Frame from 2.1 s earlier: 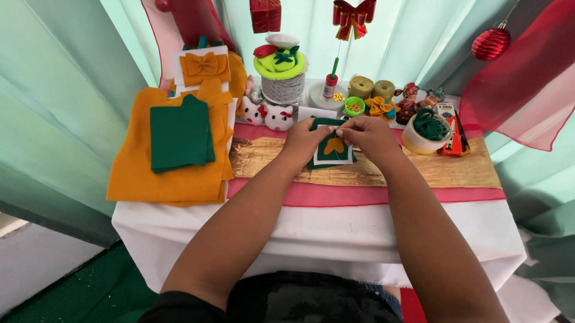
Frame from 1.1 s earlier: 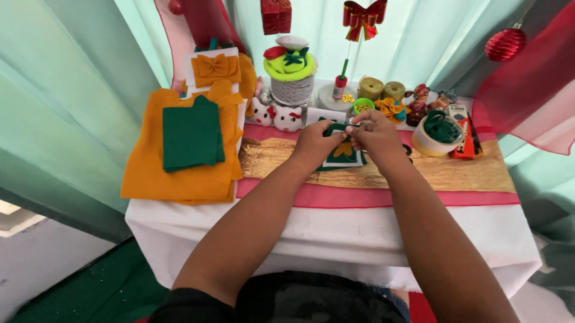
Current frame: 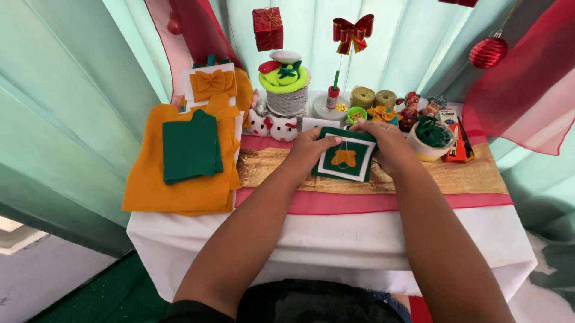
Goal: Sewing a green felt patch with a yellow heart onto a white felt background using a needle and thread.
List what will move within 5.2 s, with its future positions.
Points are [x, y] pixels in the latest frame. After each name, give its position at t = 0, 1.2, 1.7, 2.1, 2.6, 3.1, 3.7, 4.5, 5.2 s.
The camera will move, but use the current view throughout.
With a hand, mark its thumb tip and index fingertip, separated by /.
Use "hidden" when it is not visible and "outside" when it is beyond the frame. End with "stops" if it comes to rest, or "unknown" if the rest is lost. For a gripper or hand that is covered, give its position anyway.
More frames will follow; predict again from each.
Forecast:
sewing needle with white thread: [354, 127] [373, 123] [373, 118] [353, 130] [346, 138] stops
right hand: [355, 121]/[352, 128] [385, 113]/[383, 118] [379, 113]/[380, 116] [357, 131]/[355, 127] [351, 148]/[342, 142] stops

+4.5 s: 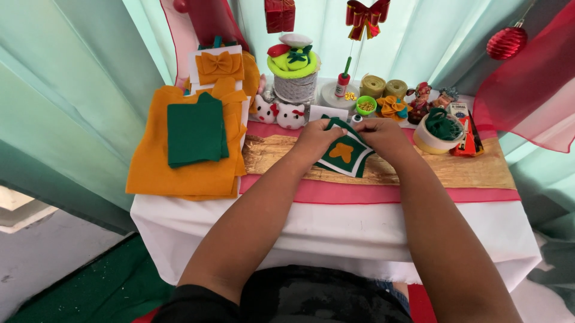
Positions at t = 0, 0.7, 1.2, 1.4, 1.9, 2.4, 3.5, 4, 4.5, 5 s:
sewing needle with white thread: [355, 127] [354, 127] [355, 128] [354, 127] [355, 127] [352, 128] [391, 118] [353, 130] stops
right hand: [355, 138]/[350, 133] [355, 138]/[350, 134] [354, 138]/[349, 135] [354, 137]/[350, 134] [355, 138]/[350, 133] [357, 134]/[351, 117] [410, 109]/[409, 102] [358, 134]/[356, 126] stops

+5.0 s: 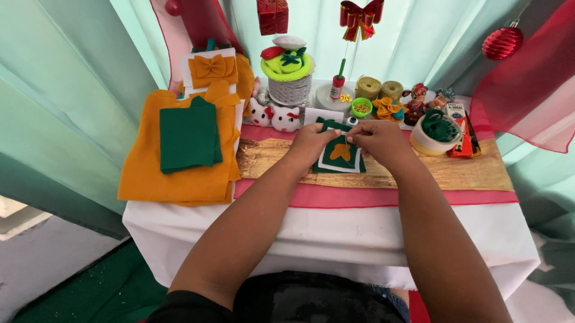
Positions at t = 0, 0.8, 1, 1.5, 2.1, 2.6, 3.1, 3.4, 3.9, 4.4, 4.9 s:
green and white felt patch with yellow heart: [341, 151] [341, 153] [345, 151] [351, 154] [351, 154] [351, 155] [352, 156] [347, 152] stops
sewing needle with white thread: [346, 135] [346, 132] [365, 117] [360, 133] [386, 113] [390, 105] [385, 100] [353, 127] stops
left hand: [341, 133]/[341, 133] [342, 134]/[341, 134] [346, 135]/[345, 133] [355, 142]/[349, 139] [352, 143]/[347, 141] [353, 143]/[349, 142] [353, 145]/[351, 144] [349, 137]/[347, 140] [345, 138]/[345, 139] stops
right hand: [352, 137]/[347, 134] [346, 135]/[350, 122] [362, 117]/[364, 120] [357, 130]/[357, 134] [407, 100]/[410, 101] [409, 94]/[409, 92] [389, 97]/[390, 95] [357, 131]/[350, 128] [358, 138]/[349, 134] stops

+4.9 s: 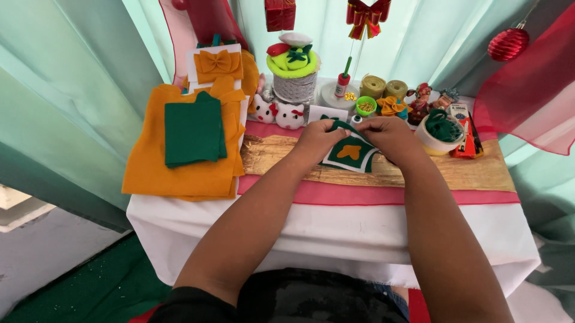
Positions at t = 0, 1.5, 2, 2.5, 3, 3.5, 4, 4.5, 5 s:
sewing needle with white thread: [357, 127] [354, 130] [363, 121] [388, 109] [351, 133] stops
left hand: [349, 135]/[351, 136] [350, 132]/[349, 135] [344, 128]/[343, 133] [337, 127]/[336, 131] [341, 128]/[339, 130] [341, 129]/[342, 130] [340, 129]/[342, 132] [341, 129]/[342, 132] [346, 132]/[346, 130]
right hand: [361, 134]/[353, 131] [360, 136]/[352, 114] [374, 119]/[376, 113] [411, 100]/[410, 95] [355, 136]/[354, 118] stops

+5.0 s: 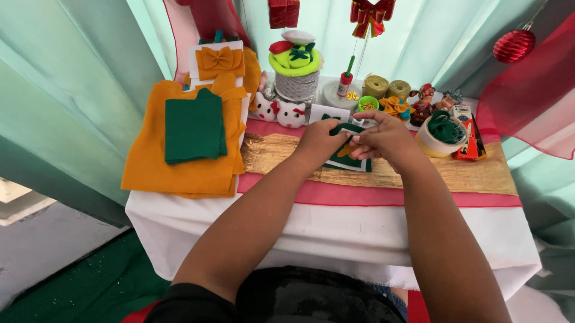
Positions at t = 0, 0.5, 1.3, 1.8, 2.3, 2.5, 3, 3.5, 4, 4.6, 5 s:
green and white felt patch with yellow heart: [348, 149] [347, 147] [346, 142] [355, 151] [357, 158] [357, 159] [358, 161] [358, 163] [349, 151] stops
sewing needle with white thread: [353, 135] [351, 129] [350, 132] [367, 120] [374, 118] [383, 114] [384, 109] [381, 104] [362, 126] stops
left hand: [347, 132]/[347, 130] [344, 129]/[342, 127] [343, 125]/[341, 123] [359, 135]/[358, 129] [360, 141]/[360, 136] [361, 142]/[362, 137] [362, 145]/[363, 140] [361, 149]/[363, 145] [353, 133]/[353, 131] stops
right hand: [355, 140]/[354, 117] [352, 130]/[356, 109] [349, 135]/[353, 130] [363, 115]/[363, 126] [380, 111]/[378, 120] [384, 109]/[382, 116] [391, 105]/[393, 106] [393, 99]/[394, 100] [367, 136]/[356, 129] stops

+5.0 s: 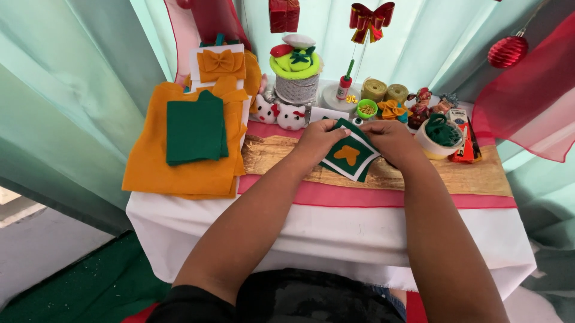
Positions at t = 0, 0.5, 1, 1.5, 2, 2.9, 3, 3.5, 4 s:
sewing needle with white thread: [360, 127] [360, 127] [360, 128] [360, 127] [360, 127] [357, 128] [350, 129] [355, 126] [376, 124]
right hand: [365, 136]/[354, 133] [363, 138]/[353, 133] [362, 139]/[353, 133] [364, 141]/[353, 133] [364, 140]/[352, 132] [357, 141]/[354, 123] [351, 135]/[349, 121] [353, 131]/[356, 125] [386, 116]/[381, 109]

